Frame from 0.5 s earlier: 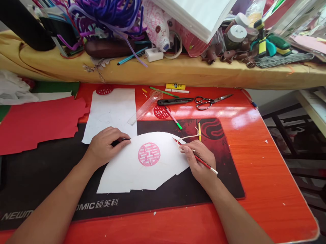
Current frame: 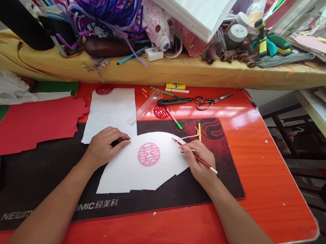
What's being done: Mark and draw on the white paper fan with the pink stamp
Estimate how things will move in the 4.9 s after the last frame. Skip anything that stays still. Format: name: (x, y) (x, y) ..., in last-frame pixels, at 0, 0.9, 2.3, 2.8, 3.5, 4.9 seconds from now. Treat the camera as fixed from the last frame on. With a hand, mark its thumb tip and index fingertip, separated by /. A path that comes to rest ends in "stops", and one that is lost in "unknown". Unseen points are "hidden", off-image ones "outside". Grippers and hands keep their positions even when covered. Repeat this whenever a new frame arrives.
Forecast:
red pencil with white eraser end: (195, 156) (195, 157) (197, 156) (199, 155) stops
right hand: (185, 146)/(179, 151) (184, 147)/(179, 153) (188, 147)/(182, 151) (189, 145)/(184, 150) stops

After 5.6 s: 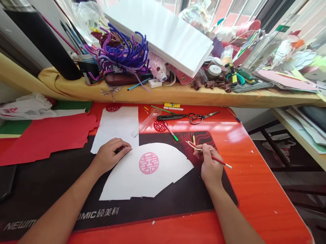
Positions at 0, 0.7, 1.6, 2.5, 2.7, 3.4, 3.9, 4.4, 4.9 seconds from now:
red pencil with white eraser end: (209, 155) (208, 156) (187, 163) (182, 161) stops
right hand: (205, 144)/(196, 149) (202, 144)/(194, 148) (178, 156)/(174, 159) (173, 156)/(168, 157) stops

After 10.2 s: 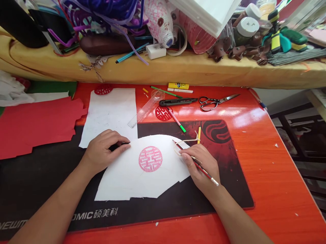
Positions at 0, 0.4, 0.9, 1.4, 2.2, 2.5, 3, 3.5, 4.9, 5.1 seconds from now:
red pencil with white eraser end: (196, 163) (195, 163) (195, 164) (211, 160) (223, 156) (246, 151) (239, 153) (238, 155) (233, 154) (233, 154)
left hand: (128, 143)/(128, 144) (128, 143)/(128, 144) (129, 143)/(128, 144) (128, 143)/(127, 144) (127, 142)/(127, 143) (127, 141)/(127, 143) (121, 140)/(123, 142) (120, 137)/(122, 139) (111, 134)/(110, 148) (112, 135)/(110, 148)
right hand: (184, 154)/(179, 157) (184, 154)/(180, 157) (182, 155)/(177, 158) (202, 147)/(193, 150) (219, 142)/(206, 144) (248, 136)/(232, 138) (241, 139)/(223, 140) (240, 140)/(222, 141) (235, 139)/(218, 141) (233, 140)/(218, 141)

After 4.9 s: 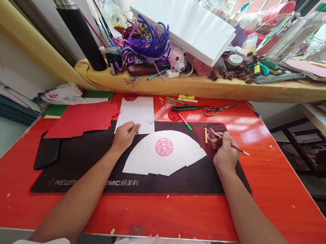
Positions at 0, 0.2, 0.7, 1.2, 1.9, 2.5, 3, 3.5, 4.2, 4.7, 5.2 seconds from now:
red pencil with white eraser end: (228, 142) (228, 142) (227, 143) (229, 143) (229, 143) (228, 142) (226, 142) (225, 141) (228, 140) (210, 147) (190, 156)
short yellow pencil with string: (206, 136) (206, 136) (206, 136) (206, 136) (206, 136) (206, 136) (206, 136) (206, 136) (206, 136) (206, 136) (189, 139)
left hand: (139, 124)/(136, 134) (140, 124)/(137, 134) (134, 120)/(135, 130) (141, 147)/(140, 139) (148, 145)/(150, 140) (143, 135)/(146, 134) (149, 143)/(155, 135) (142, 135)/(140, 139) (147, 143)/(147, 139) stops
right hand: (228, 130)/(217, 134) (227, 130)/(217, 135) (227, 130)/(218, 135) (228, 130)/(218, 135) (228, 130)/(218, 134) (226, 129)/(216, 134) (223, 129)/(215, 134) (222, 129)/(214, 134) (228, 128)/(220, 133) (207, 136)/(198, 140) (186, 146)/(176, 149)

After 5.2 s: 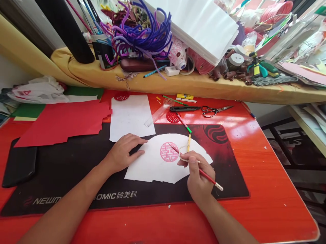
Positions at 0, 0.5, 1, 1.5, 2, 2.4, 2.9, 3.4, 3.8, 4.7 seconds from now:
red pencil with white eraser end: (196, 167) (188, 174) (241, 149) (222, 151) (216, 158) (214, 150) (230, 127) (207, 129) (183, 159) (178, 164)
short yellow pencil with string: (189, 143) (181, 146) (192, 141) (207, 138) (203, 136) (203, 136) (198, 129) (183, 128) (178, 128) (178, 130)
right hand: (191, 156)/(179, 159) (180, 162)/(171, 166) (243, 134)/(226, 138) (223, 140)/(211, 143) (216, 147)/(204, 150) (211, 139)/(200, 142) (230, 112)/(218, 119) (203, 116)/(192, 123) (174, 150)/(168, 153) (170, 155)/(165, 158)

